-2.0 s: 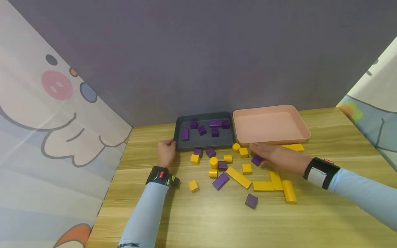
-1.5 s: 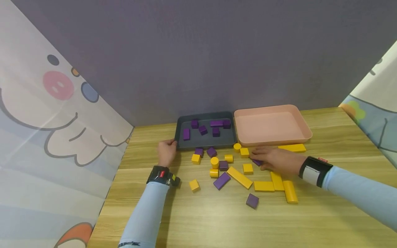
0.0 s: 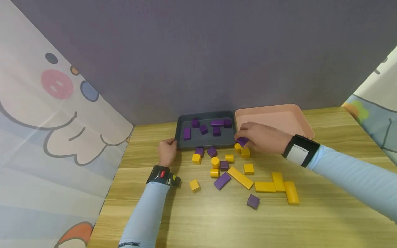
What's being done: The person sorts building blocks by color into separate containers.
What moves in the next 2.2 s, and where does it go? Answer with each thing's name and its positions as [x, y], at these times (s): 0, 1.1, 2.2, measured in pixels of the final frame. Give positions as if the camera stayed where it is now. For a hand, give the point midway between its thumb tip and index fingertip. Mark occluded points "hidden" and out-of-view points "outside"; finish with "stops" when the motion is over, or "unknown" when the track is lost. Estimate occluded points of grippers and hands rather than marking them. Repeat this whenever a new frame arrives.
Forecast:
purple rectangular block: [243, 141] [226, 137] [229, 136]
right hand: [243, 147] [227, 139] [229, 140]

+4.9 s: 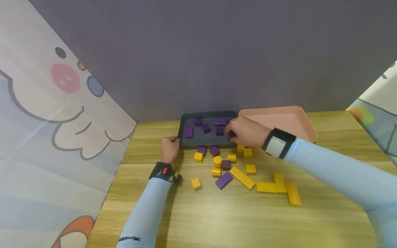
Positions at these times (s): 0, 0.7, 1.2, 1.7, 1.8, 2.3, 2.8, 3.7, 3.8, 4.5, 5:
purple cube: [231, 135] [219, 137] [219, 136] [223, 138] [223, 138] [223, 138] [223, 138] [223, 138] [223, 138] [223, 138] hidden
purple rectangular block: [224, 180] [224, 180] [224, 180] [224, 180] [224, 180] [224, 180] [219, 183] [218, 189] [218, 189] [213, 185] [197, 126]
right hand: [229, 141] [220, 140] [221, 139] [224, 138] [227, 140] [225, 173] [220, 203] [222, 192] [222, 193] [215, 188] [194, 127]

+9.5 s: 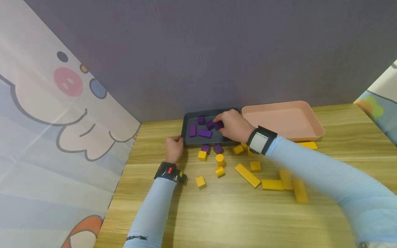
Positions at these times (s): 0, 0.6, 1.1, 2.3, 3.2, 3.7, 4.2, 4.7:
right hand: [217, 127] [213, 127] [214, 128] [219, 148] [222, 155] [224, 156] [223, 162] [217, 153]

